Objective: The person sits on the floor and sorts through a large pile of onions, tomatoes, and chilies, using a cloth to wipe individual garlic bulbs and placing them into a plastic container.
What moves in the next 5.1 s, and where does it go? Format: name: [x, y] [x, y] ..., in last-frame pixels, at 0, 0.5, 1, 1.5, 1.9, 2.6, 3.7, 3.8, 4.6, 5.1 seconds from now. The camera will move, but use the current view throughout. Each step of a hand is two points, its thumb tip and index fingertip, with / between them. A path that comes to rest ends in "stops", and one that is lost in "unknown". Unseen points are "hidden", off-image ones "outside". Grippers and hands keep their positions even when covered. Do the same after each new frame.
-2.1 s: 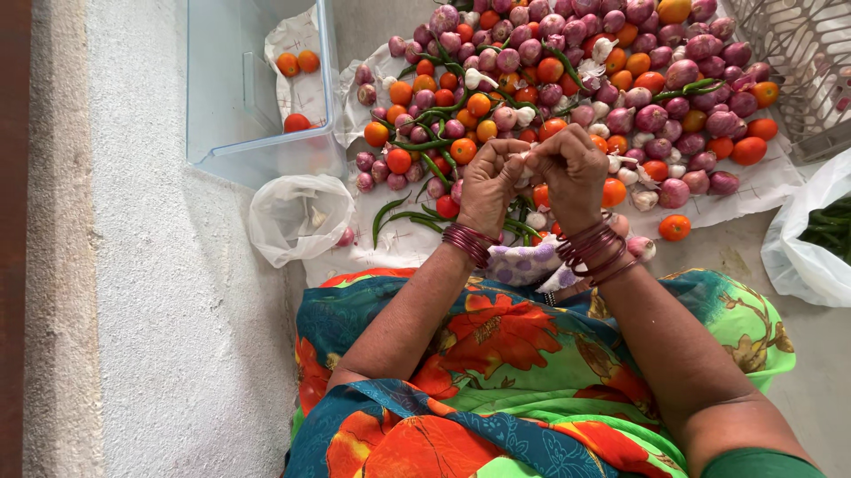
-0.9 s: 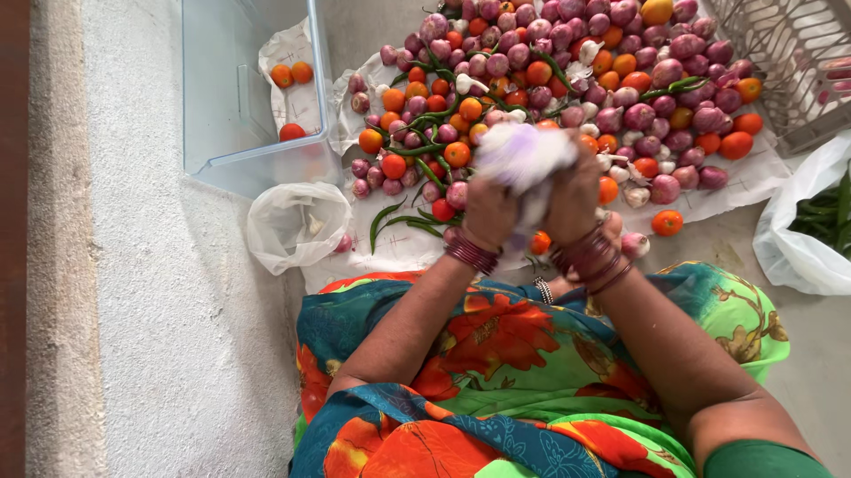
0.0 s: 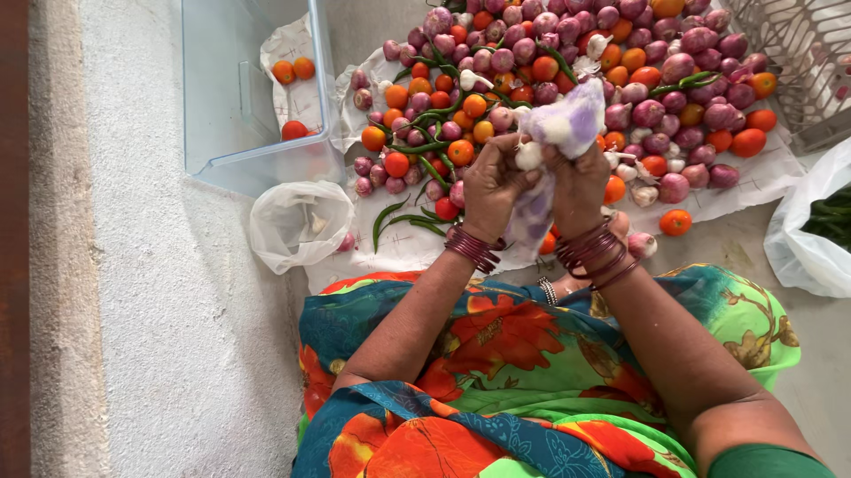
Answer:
white cloth with purple dots: [561, 133] [541, 133] [566, 169] [530, 220] [558, 208] [553, 215] [579, 200] [578, 176] [551, 206] [542, 209]
white garlic bulb: [529, 155] [522, 148] [531, 156] [534, 152] [547, 169] [542, 156] [521, 153] [513, 151] [519, 149] [532, 155]
left hand: [537, 172]/[527, 141] [524, 157]/[515, 130] [513, 155]/[515, 144] [532, 159]/[534, 141] [535, 169]/[533, 145] [532, 163]/[531, 142] [534, 170]/[523, 131] [529, 166]/[510, 122] [525, 166]/[521, 126] [537, 170]/[529, 137]
right hand: [548, 146]/[554, 133] [532, 158]/[529, 131] [554, 136]/[582, 104] [546, 158]/[544, 149] [585, 127]/[563, 147] [541, 165]/[547, 146] [558, 149]/[578, 116] [555, 151]/[587, 93] [550, 150]/[544, 126] [543, 153]/[541, 140]

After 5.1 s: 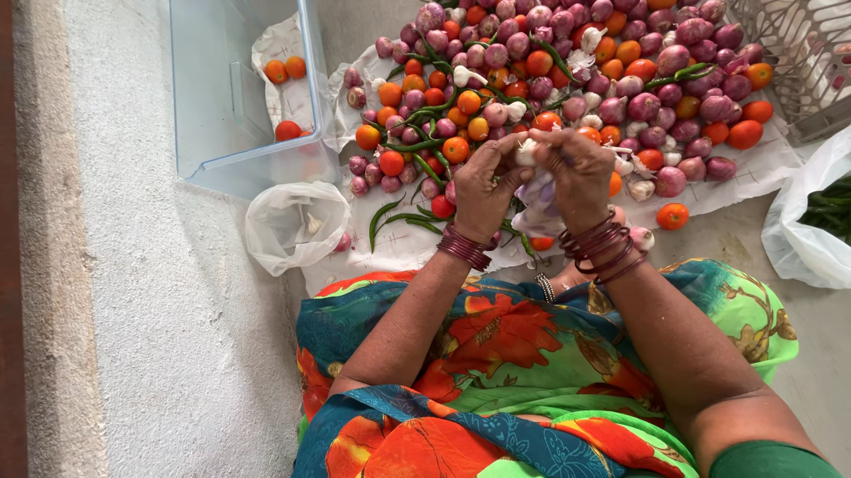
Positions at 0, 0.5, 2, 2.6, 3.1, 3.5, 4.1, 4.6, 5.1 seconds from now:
white cloth with purple dots: [537, 206] [536, 209] [540, 214] [530, 202] [526, 158] [539, 177] [538, 174] [522, 169] [576, 144]
white garlic bulb: [527, 151] [522, 148] [534, 159] [519, 157] [528, 162] [535, 165] [532, 165] [507, 153] hidden
left hand: [531, 167]/[523, 133] [523, 160]/[518, 128] [529, 167]/[522, 139] [511, 152]/[518, 140] [509, 151]/[514, 139] [516, 160]/[529, 157] [515, 158]/[526, 152] [495, 150]/[509, 139] [294, 189]/[292, 187]
right hand: [537, 149]/[535, 137] [549, 127]/[547, 143] [556, 140]/[553, 147] [528, 145]/[534, 141] [510, 176]/[521, 136] [545, 126]/[535, 133] [545, 123]/[539, 130] [525, 145]/[526, 130] [564, 120]/[568, 104]

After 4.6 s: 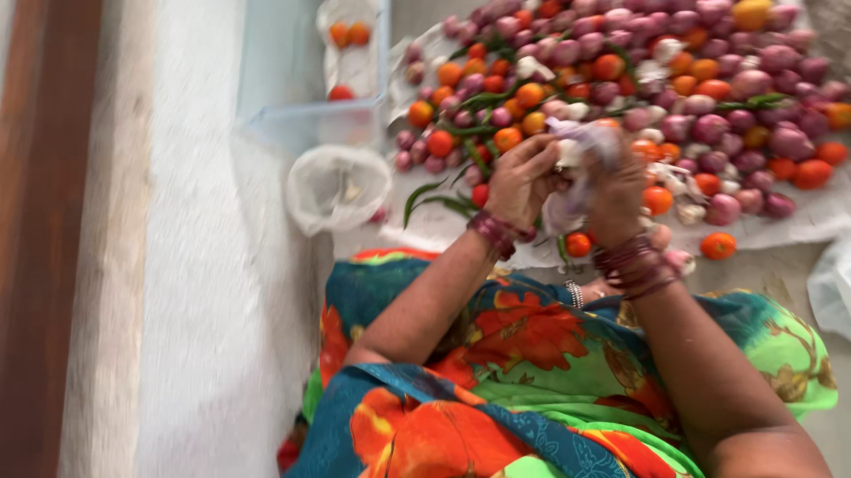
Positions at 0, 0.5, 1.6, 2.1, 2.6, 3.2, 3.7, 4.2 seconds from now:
white cloth with purple dots: [578, 173] [630, 158] [668, 157] [567, 190] [568, 242] [609, 192] [608, 201] [618, 213]
white garlic bulb: [568, 154] hidden [350, 204] stops
long-stemmed garlic bulb: [529, 68] [529, 68] [555, 86] [574, 119] [599, 164] [601, 173] [600, 158] [590, 158]
left hand: [555, 149]/[570, 141] [340, 161]/[338, 160] [561, 89]/[556, 74] [556, 166]/[555, 149] [592, 175]/[585, 148] [618, 193]/[611, 147] [594, 169]/[604, 140] [585, 172]/[578, 143]
right hand: [587, 148]/[588, 134] [622, 132]/[628, 117] [713, 128]/[726, 94] [552, 189]/[567, 154] [587, 160]/[585, 147] [615, 145]/[620, 149] [616, 155]/[604, 137] [632, 141]/[615, 152]

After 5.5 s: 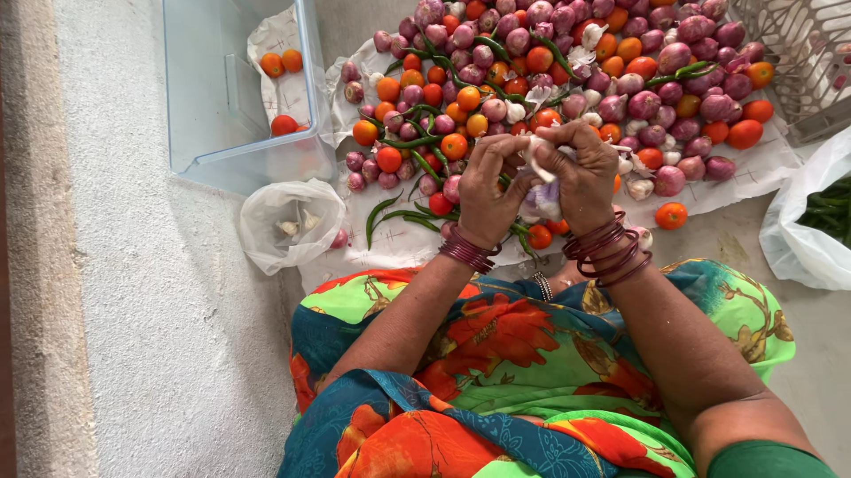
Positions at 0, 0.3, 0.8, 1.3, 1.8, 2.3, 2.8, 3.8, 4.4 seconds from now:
white cloth with purple dots: [541, 197] [538, 198] [546, 196] [531, 202] [532, 192] [526, 196] [524, 224] [539, 192] [548, 199]
long-stemmed garlic bulb: [536, 154] [531, 158] [508, 154] [515, 163] [513, 154] [513, 168] [513, 181] [528, 158] [504, 147]
left hand: [544, 175]/[526, 140] [538, 173]/[523, 150] [493, 144]/[498, 133] [511, 168]/[503, 152] [498, 154]/[497, 139] [499, 187]/[520, 185] [483, 142]/[495, 122] [526, 167]/[529, 133] [490, 145]/[498, 132]
right hand: [538, 149]/[543, 136] [540, 140]/[544, 146] [535, 158]/[534, 121] [522, 172]/[526, 157] [559, 137]/[552, 149] [524, 148]/[536, 128] [494, 200]/[495, 165] [531, 157]/[534, 145] [532, 167]/[538, 112]

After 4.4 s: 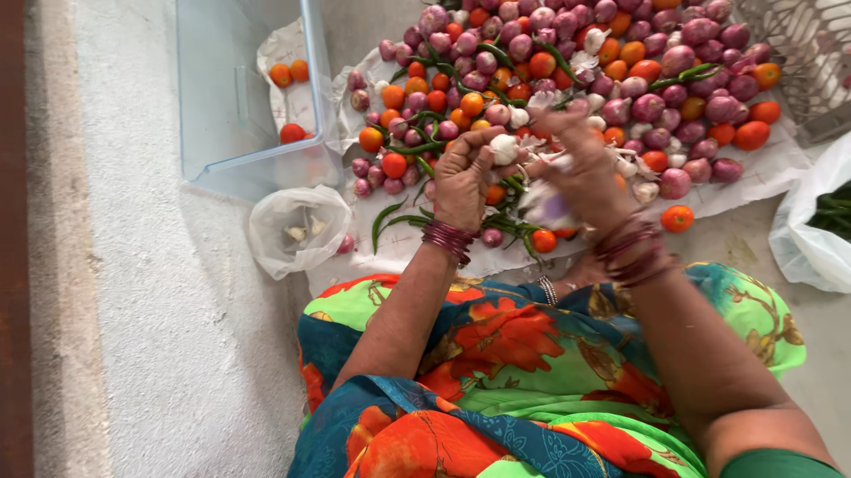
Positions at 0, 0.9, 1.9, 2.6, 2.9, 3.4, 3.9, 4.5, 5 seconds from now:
white cloth with purple dots: [548, 199] [527, 200] [533, 202] [543, 198] [549, 190] [552, 177] [681, 139] [685, 151] [655, 160]
long-stemmed garlic bulb: [504, 149] [511, 160] [510, 166] [428, 162] hidden hidden hidden [312, 222] [312, 222]
left hand: [489, 147]/[497, 134] [514, 157]/[518, 148] [500, 151]/[504, 149] [429, 138]/[436, 138] [318, 190]/[313, 186] [322, 240]/[310, 192] [345, 166]/[332, 165] [539, 214]/[540, 210] [523, 189]/[528, 174]
right hand: [531, 168]/[536, 114] [521, 158]/[527, 151] [533, 148]/[532, 156] [534, 158]/[534, 131] [547, 143]/[542, 126] [556, 132]/[555, 120] [774, 51]/[752, 67] [743, 63]/[737, 57] [685, 84]/[680, 75]

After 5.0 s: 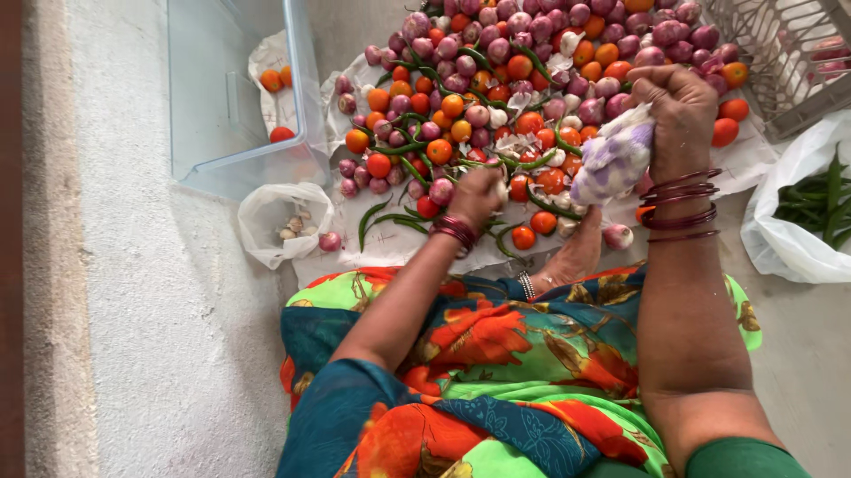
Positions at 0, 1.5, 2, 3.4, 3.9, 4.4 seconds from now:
white cloth with purple dots: [614, 157] [511, 189] [515, 187] [498, 201] [506, 176] [516, 188]
white garlic bulb: [500, 193] [494, 144] [477, 141] [492, 159] [504, 141] [495, 141]
left hand: [497, 186]/[502, 172] [488, 153]/[488, 138] [464, 145]/[474, 130] [494, 164]/[495, 148] [508, 163]/[495, 131] [491, 148]/[489, 126]
right hand: [639, 84]/[635, 75] [490, 156]/[501, 134] [505, 143]/[516, 110] [505, 135]/[506, 133] [496, 144]/[505, 127] [524, 128]/[515, 130]

